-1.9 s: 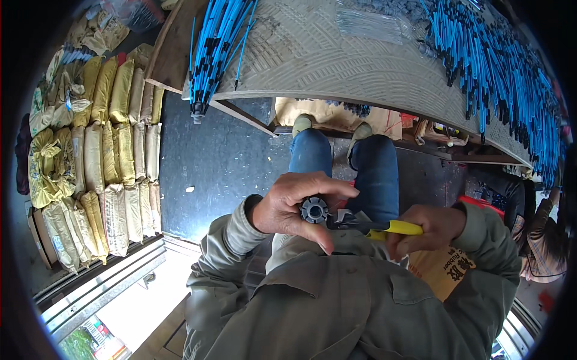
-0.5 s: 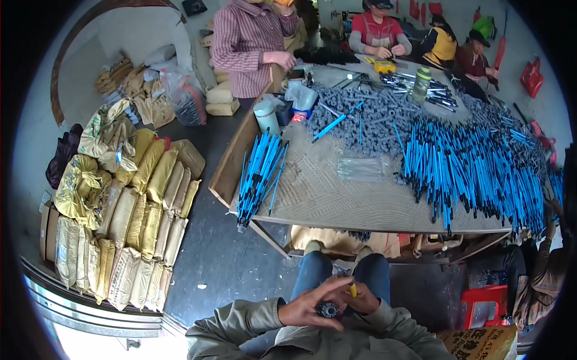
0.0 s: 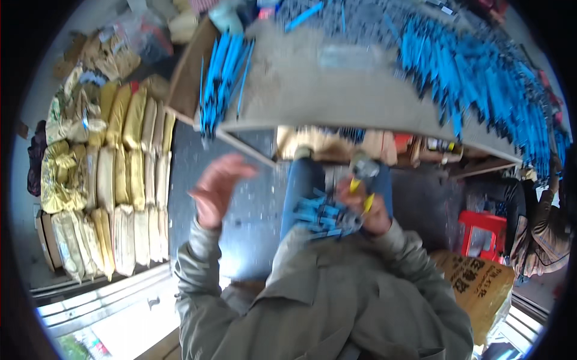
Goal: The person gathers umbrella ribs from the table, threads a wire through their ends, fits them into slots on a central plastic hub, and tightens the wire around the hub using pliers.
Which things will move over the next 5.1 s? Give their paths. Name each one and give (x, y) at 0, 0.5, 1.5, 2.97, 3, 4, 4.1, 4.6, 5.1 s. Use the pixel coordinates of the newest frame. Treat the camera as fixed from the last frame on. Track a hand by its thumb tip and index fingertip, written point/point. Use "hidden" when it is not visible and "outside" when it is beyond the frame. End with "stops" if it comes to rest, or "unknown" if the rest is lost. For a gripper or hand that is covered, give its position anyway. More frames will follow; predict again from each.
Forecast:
yellow-handled pliers: (362, 184) (336, 185) (344, 191) (334, 200) (333, 200) (339, 240) (332, 239) (336, 230) (337, 226)
blue umbrella rib bundle with gray hub: (328, 218) (308, 217) (290, 217) (279, 216) (280, 216) (286, 234) (283, 232) (283, 225) (280, 221)
left hand: (198, 204)/(240, 160) (307, 266)/(274, 180) (313, 216)/(302, 203) (301, 212)/(293, 206) (301, 213)/(294, 206) (300, 272)/(305, 225) (301, 270)/(303, 223) (299, 260)/(301, 216) (303, 257)/(304, 212)
right hand: (350, 209)/(343, 189) (318, 213)/(312, 203) (357, 182)/(348, 172) (338, 184)/(330, 176) (340, 180)/(331, 174) (354, 246)/(343, 206) (355, 258)/(338, 215) (359, 241)/(338, 217) (372, 250)/(350, 222)

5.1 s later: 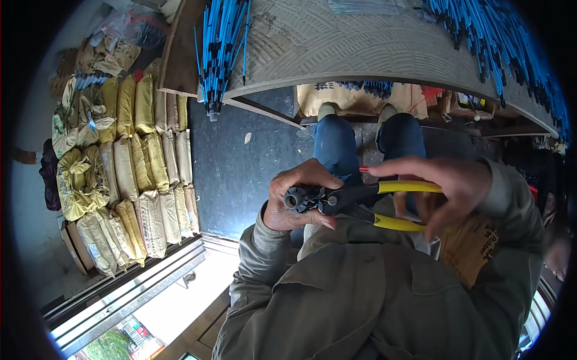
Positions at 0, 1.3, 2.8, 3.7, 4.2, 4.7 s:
yellow-handled pliers: (375, 203) (369, 179) (397, 183) (381, 173) (385, 175) (370, 223)
blue umbrella rib bundle with gray hub: (305, 198) (303, 186) (325, 194) (312, 184) (318, 187) (313, 193)
left hand: (333, 241)/(334, 185) (335, 212)/(320, 165) (333, 228)/(339, 175) (327, 222)/(332, 157) (332, 223)/(335, 160) (308, 239)/(340, 177)
right hand: (416, 235)/(390, 198) (393, 197)/(397, 175) (433, 204)/(428, 179) (406, 168)/(389, 144) (400, 177)/(401, 162) (396, 238)/(403, 250)

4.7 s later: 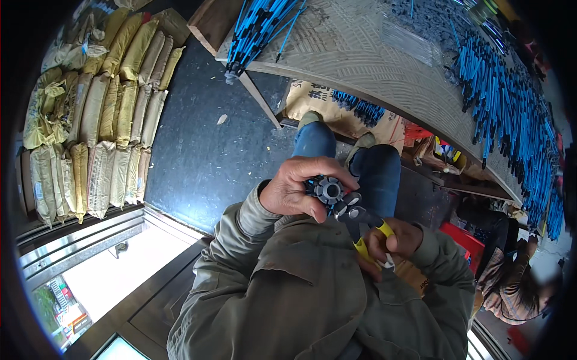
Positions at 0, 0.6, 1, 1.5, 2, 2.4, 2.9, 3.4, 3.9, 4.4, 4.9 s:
yellow-handled pliers: (368, 229) (379, 206) (399, 208) (398, 203) (407, 149) (416, 87) (422, 92) stops
blue umbrella rib bundle with gray hub: (325, 189) (329, 185) (334, 190) (332, 188) (335, 177) (331, 192) (245, 176) (284, 199) (320, 190) (337, 206) (331, 206)
left hand: (317, 233)/(348, 182) (329, 218)/(344, 176) (334, 220)/(342, 178) (340, 217)/(344, 178) (369, 205)/(350, 139) (365, 219)/(339, 145) (184, 155)/(196, 138) (274, 159)/(290, 151) (284, 179)/(297, 150) (313, 219)/(321, 181) (284, 206)/(319, 187)
right hand: (390, 247)/(384, 261) (382, 236)/(381, 233) (412, 236)/(412, 213) (414, 228)/(410, 204) (411, 158)/(417, 137) (422, 99)/(429, 80) (342, 177)/(336, 156) (295, 202)/(280, 196) (328, 219)/(328, 193) (345, 220)/(334, 200) (350, 196)/(342, 182)

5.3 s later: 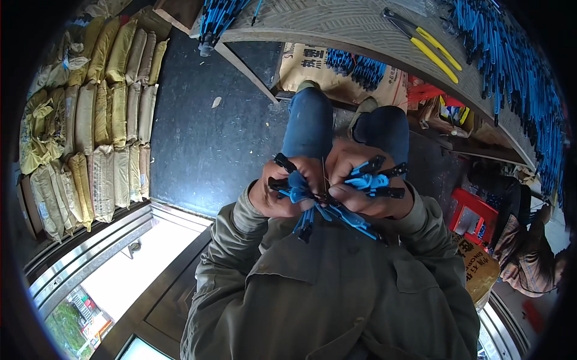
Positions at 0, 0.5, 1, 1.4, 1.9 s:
blue umbrella rib bundle with gray hub: (328, 194) (329, 218) (327, 205) (322, 169) (318, 147)
left hand: (312, 214)/(313, 187) (323, 211)/(318, 207) (320, 208)/(315, 202) (319, 181)/(313, 172) (315, 165)/(319, 147)
right hand: (334, 195)/(338, 189) (331, 218)/(340, 208) (340, 196)/(344, 191) (334, 160)/(343, 154) (332, 151)/(334, 112)

